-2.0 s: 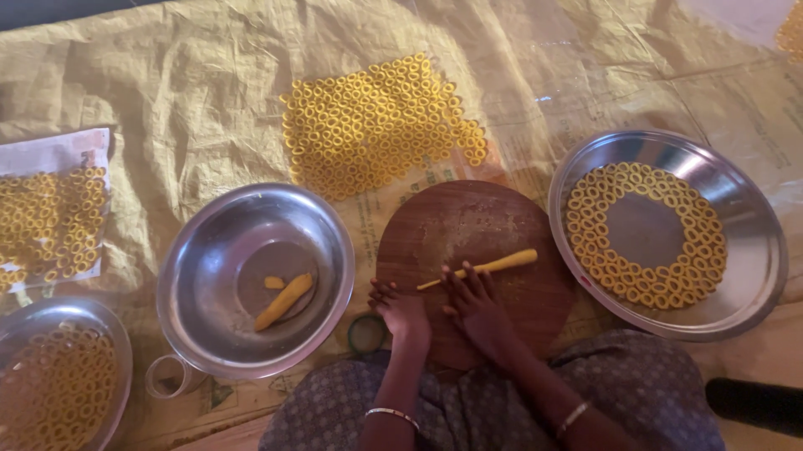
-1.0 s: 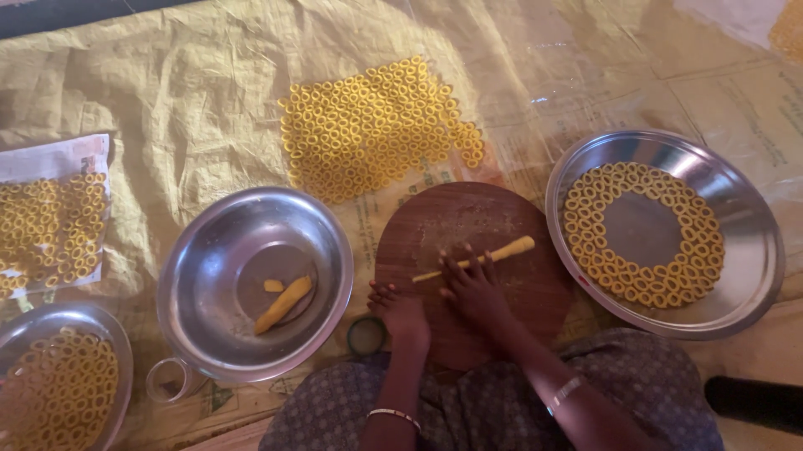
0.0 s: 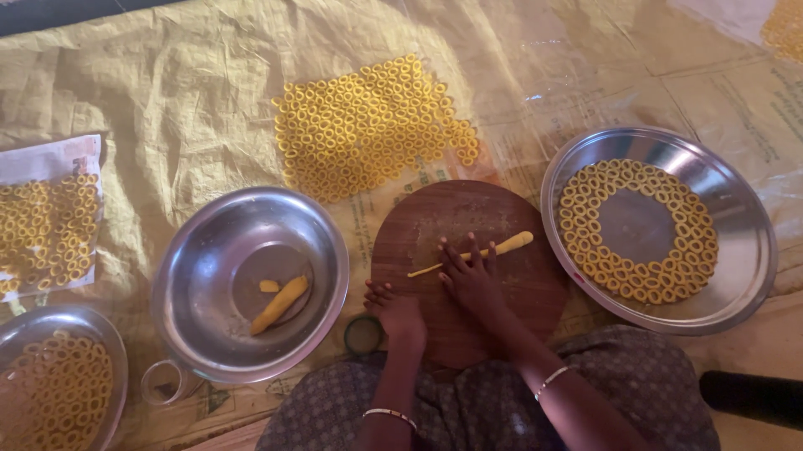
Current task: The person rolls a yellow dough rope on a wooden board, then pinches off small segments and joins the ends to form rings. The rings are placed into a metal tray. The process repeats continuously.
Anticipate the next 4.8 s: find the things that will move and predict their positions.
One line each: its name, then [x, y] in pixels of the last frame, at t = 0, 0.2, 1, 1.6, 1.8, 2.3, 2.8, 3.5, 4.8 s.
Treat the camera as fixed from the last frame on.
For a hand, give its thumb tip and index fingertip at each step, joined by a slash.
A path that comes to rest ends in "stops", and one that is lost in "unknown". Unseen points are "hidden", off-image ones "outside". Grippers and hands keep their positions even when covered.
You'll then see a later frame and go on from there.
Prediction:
left hand: [401, 306]/[382, 286] [402, 307]/[383, 285] [402, 306]/[381, 285] [403, 311]/[382, 288] [400, 309]/[379, 287] [394, 297]/[385, 285] [424, 275]/[420, 271] [422, 263]/[421, 270] [430, 277]/[425, 272]
right hand: [442, 276]/[440, 246] [452, 309]/[449, 275] [445, 277]/[443, 247] [447, 271]/[447, 242] [454, 299]/[451, 266] [487, 263]/[480, 244] [457, 285]/[451, 275] [449, 277]/[441, 270] [450, 280]/[436, 266]

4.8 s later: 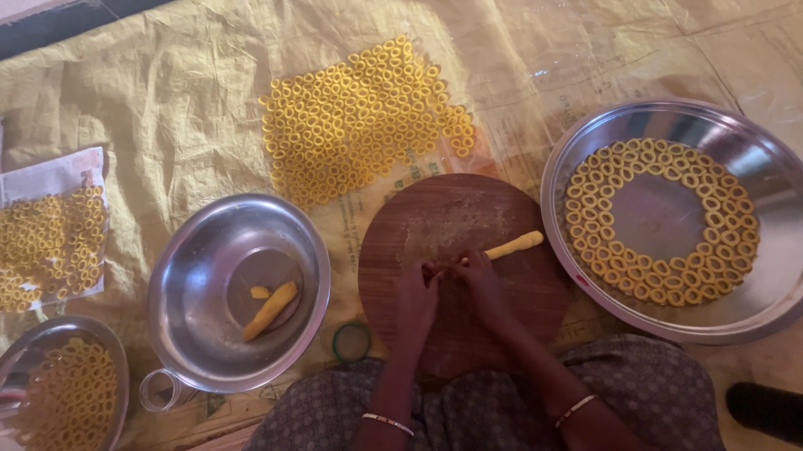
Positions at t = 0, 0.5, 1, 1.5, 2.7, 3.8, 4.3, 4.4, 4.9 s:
small yellow dough ring: hidden hidden [439, 276] [447, 274] [456, 275] [658, 238] stops
left hand: [437, 277]/[434, 271] [423, 287]/[422, 276] [431, 270]/[435, 267] [442, 271]/[446, 267] [446, 272]/[446, 263] [440, 292]/[433, 257] [445, 295]/[443, 276] [444, 298]/[443, 278] [447, 291]/[439, 261]
right hand: [457, 280]/[442, 266] [446, 284]/[443, 271] [451, 276]/[451, 266] [453, 274]/[453, 264] [461, 272]/[457, 264] [659, 234]/[661, 233] [665, 234]/[666, 234] [666, 234]/[667, 233] [673, 234]/[672, 229]

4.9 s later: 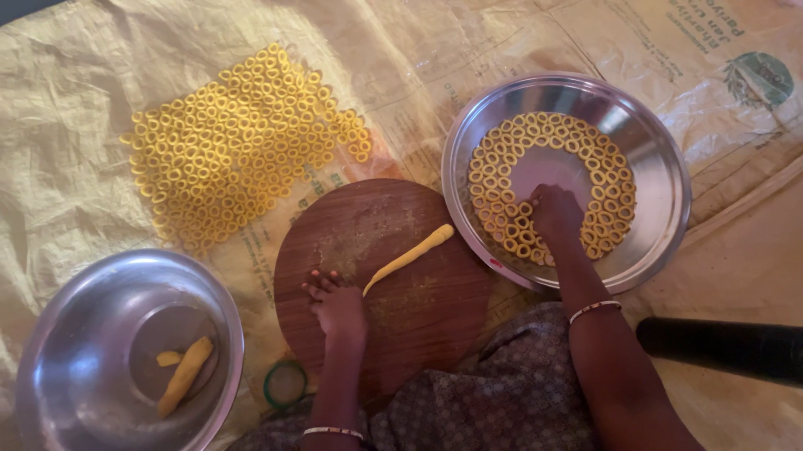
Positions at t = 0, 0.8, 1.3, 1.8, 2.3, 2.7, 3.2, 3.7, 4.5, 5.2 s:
yellow dough rope: [405, 258] [380, 260] [366, 268] [365, 263] [368, 276] [362, 258] [367, 261] [372, 265] [376, 264] [380, 266]
small yellow dough ring: [526, 208] [501, 215] stops
left hand: [350, 305]/[335, 274] [331, 356]/[304, 291] [332, 342]/[292, 293] [324, 317]/[298, 295] [319, 320]/[293, 296] [323, 324]/[306, 304] [323, 325]/[309, 307] [323, 324]/[310, 307] [325, 324]/[309, 308] [326, 324]/[307, 301]
right hand: [536, 204]/[534, 199] [395, 265]/[383, 253] [382, 276]/[367, 256] [327, 299]/[319, 265] [348, 315]/[332, 287] [323, 300]/[309, 269] [330, 307]/[318, 274] [339, 310]/[328, 275] [343, 310]/[337, 274] [346, 315]/[344, 278]

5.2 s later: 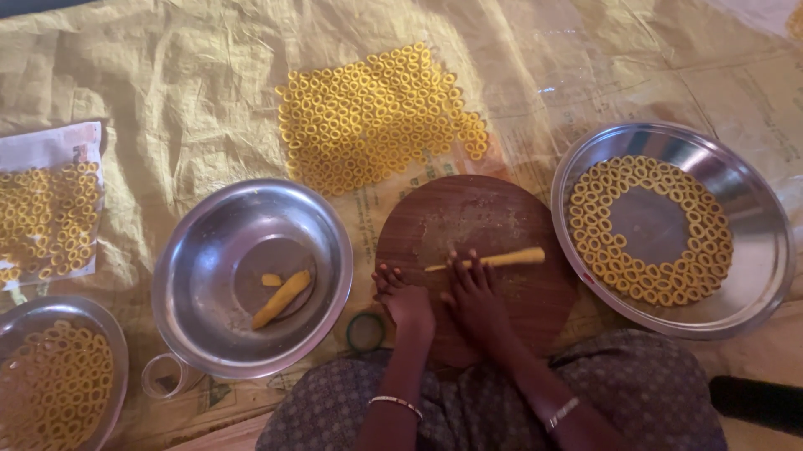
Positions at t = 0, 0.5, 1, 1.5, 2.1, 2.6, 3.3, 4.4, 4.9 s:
right hand: [444, 297]/[451, 263] [447, 297]/[453, 262] [454, 298]/[457, 265] [459, 300]/[464, 266] [456, 284]/[459, 252] [460, 288]/[465, 254] [463, 277]/[466, 245] [467, 293]/[475, 257] [467, 297]/[478, 258]

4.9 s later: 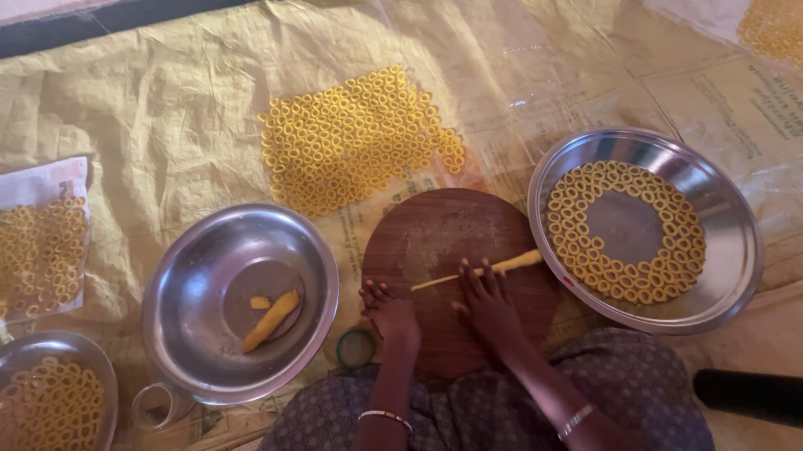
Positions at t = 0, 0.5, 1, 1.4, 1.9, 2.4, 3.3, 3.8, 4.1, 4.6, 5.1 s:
yellow dough rope: [482, 271] [480, 270] [478, 271] [480, 266] [483, 265] [475, 265] [482, 266] [489, 265] [490, 262] [492, 260] [500, 264]
small yellow dough ring: hidden hidden hidden hidden hidden hidden [436, 288] [439, 286] [430, 286] [415, 286] [435, 287]
left hand: [403, 317]/[389, 292] [401, 319]/[387, 297] [399, 320]/[386, 301] [399, 295]/[389, 284] [418, 282]/[417, 277] [420, 276]/[423, 284] [428, 279]/[428, 280] [433, 284]/[428, 278] [417, 308]/[424, 275] [410, 283]/[407, 282] [427, 279]/[429, 281]
right hand: [452, 306]/[461, 267] [455, 302]/[462, 266] [456, 302]/[462, 266] [498, 264]/[493, 246] [464, 288]/[458, 281] [443, 296]/[440, 288] [447, 285]/[443, 280] [452, 291]/[440, 276] [445, 293]/[437, 276] [441, 289]/[440, 277] [441, 284]/[438, 280]

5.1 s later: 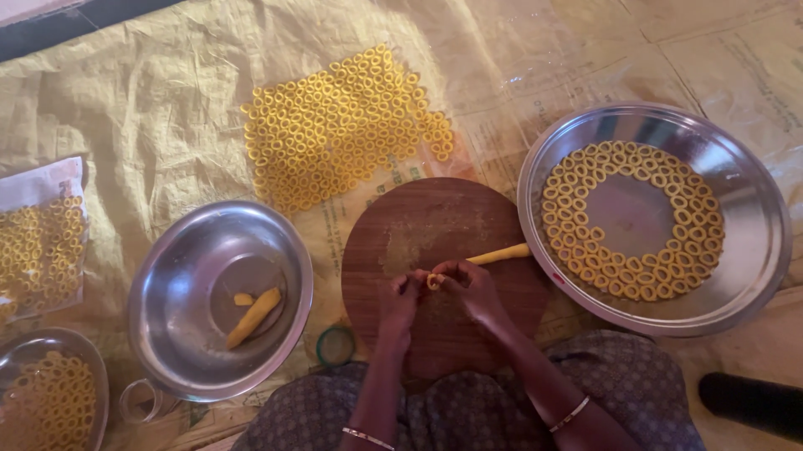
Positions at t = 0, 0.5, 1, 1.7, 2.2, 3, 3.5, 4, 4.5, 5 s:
yellow dough rope: [487, 257] [487, 257] [487, 257] [487, 257] [487, 257] [487, 257] [487, 257] [487, 257] [486, 257] [463, 262]
small yellow dough ring: [434, 282] [432, 285] [525, 215] [626, 223] [625, 225] [626, 225] [630, 225] [607, 221] stops
left hand: [424, 274]/[428, 275] [427, 278]/[428, 277] [419, 293]/[406, 270] [434, 292]/[414, 263] [428, 295]/[417, 262] [429, 297]/[418, 260] [431, 294]/[419, 260] [426, 280]/[418, 252] [431, 290]/[424, 269] [436, 275]/[439, 260]
right hand: [440, 279]/[438, 273] [439, 284]/[439, 272] [541, 223]/[534, 218] [628, 221]/[627, 218] [628, 224]/[627, 223] [634, 223]/[632, 222] [637, 225]/[637, 222] [530, 243]/[527, 234] [502, 258]/[499, 247] [489, 264]/[482, 257]

